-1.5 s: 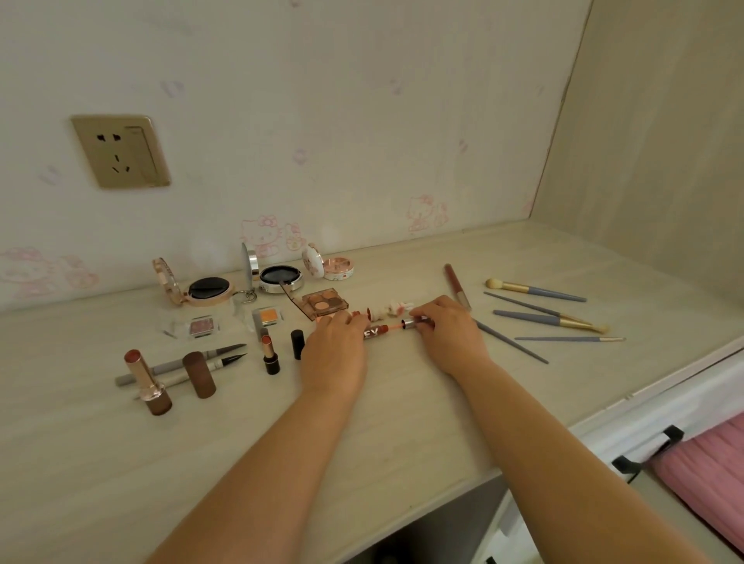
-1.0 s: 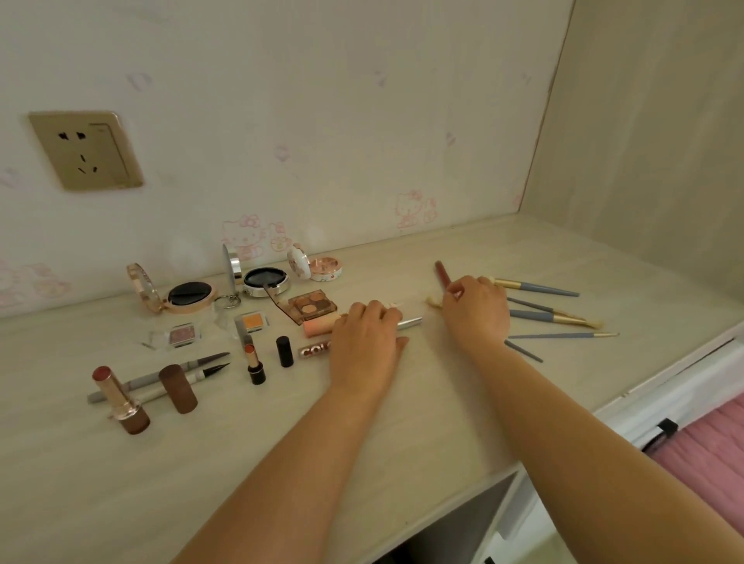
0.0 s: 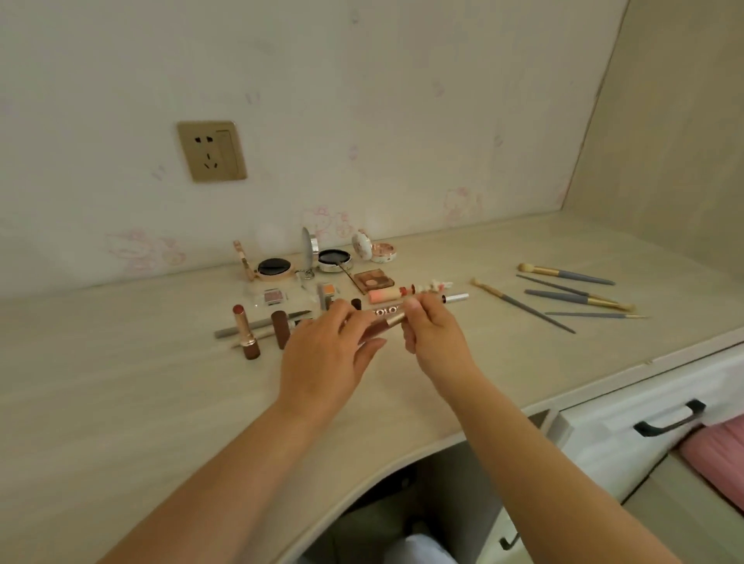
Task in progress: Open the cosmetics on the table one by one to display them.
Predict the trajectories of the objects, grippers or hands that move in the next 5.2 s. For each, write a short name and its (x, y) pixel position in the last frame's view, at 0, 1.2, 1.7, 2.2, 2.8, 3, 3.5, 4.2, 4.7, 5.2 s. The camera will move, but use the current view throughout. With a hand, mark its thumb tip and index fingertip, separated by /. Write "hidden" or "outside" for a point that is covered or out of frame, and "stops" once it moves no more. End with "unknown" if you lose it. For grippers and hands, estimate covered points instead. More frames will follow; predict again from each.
red-brown lip gloss tube with gold lettering: (372, 329) (308, 355) (320, 360) (308, 357) (366, 348) (402, 330) (404, 319) (402, 320) (402, 320) (412, 317)
gold lip gloss applicator cap: (396, 319) (344, 344) (347, 344) (348, 344) (413, 337) (439, 323) (455, 308) stops
long gray brush with small round head: (523, 307) (523, 307) (523, 307) (523, 307) (523, 307) (523, 307) (523, 307) (523, 307) (523, 307) (518, 291)
left hand: (382, 339)/(367, 322) (324, 360)/(313, 352) (319, 351)/(318, 351) (322, 359)/(314, 354) (377, 345)/(371, 330) (405, 325)/(398, 317) (406, 316)/(401, 304) (396, 317)/(400, 304) (396, 316)/(397, 304) (414, 318)/(409, 298)
right hand: (406, 297)/(391, 313) (352, 339)/(338, 338) (349, 342)/(338, 339) (353, 332)/(343, 332) (422, 332)/(413, 329) (444, 318)/(439, 313) (450, 310)/(441, 300) (459, 307)/(450, 298) (457, 305)/(449, 299) (501, 289)/(492, 283)

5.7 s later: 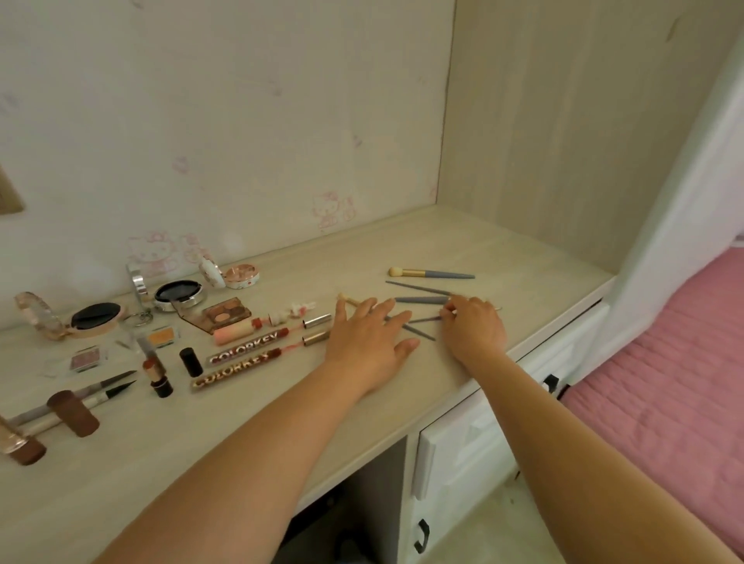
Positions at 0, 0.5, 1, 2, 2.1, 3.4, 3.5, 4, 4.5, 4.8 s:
thin gray makeup brush: (437, 319) (413, 318) (388, 318) (453, 367) (453, 367) (453, 367) (453, 367) (453, 367) (456, 382) (446, 354)
thick gray and gold makeup brush: (439, 300) (439, 300) (439, 300) (415, 314) (405, 315) (459, 353) (459, 353) (459, 353) (458, 357) (444, 335)
slim gray detail brush: (428, 290) (428, 290) (428, 290) (428, 290) (428, 290) (406, 287) (407, 290) (411, 331) (405, 324) (401, 317)
gray and gold brush with wide head: (431, 274) (431, 274) (431, 274) (431, 274) (431, 274) (450, 276) (451, 275) (456, 288) (467, 320) (460, 319)
left hand: (414, 332)/(407, 303) (411, 355)/(402, 327) (394, 359)/(387, 328) (397, 334)/(391, 313) (387, 317)/(384, 303) (404, 275)/(401, 281) (403, 278)/(397, 285) (418, 312)/(397, 310) (466, 360)/(464, 326) (456, 353)/(444, 314)
right hand: (448, 302)/(447, 307) (465, 333)/(471, 321) (400, 316)/(397, 312) (424, 311)/(422, 307) (412, 310)/(408, 305) (454, 267)/(462, 276) (454, 267)/(463, 274) (455, 285)/(459, 287) (463, 314)/(466, 316) (454, 311)/(459, 311)

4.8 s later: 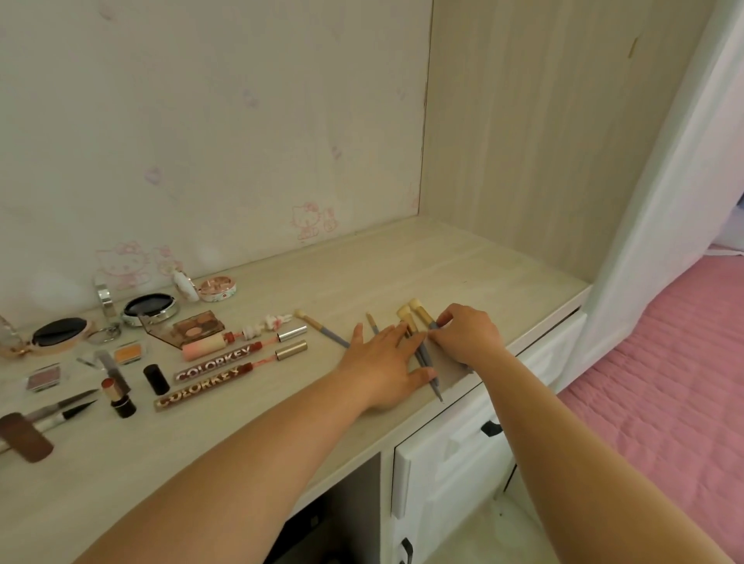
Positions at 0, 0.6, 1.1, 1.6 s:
long gray brush with small round head: (337, 338) (318, 323) (311, 323) (310, 323)
thin gray makeup brush: (423, 366) (375, 330) stops
thick gray and gold makeup brush: (421, 347) (377, 322) stops
slim gray detail brush: (375, 329) (329, 310) (324, 309) (321, 308)
gray and gold brush with wide head: (437, 330) (393, 317) (388, 317) (385, 315)
left hand: (432, 365)/(421, 325) (392, 330)/(368, 299) (389, 328)/(357, 300) (382, 325)/(353, 294)
right hand: (431, 322)/(436, 322) (388, 305)/(397, 308) (371, 307)/(390, 310) (374, 305)/(390, 310)

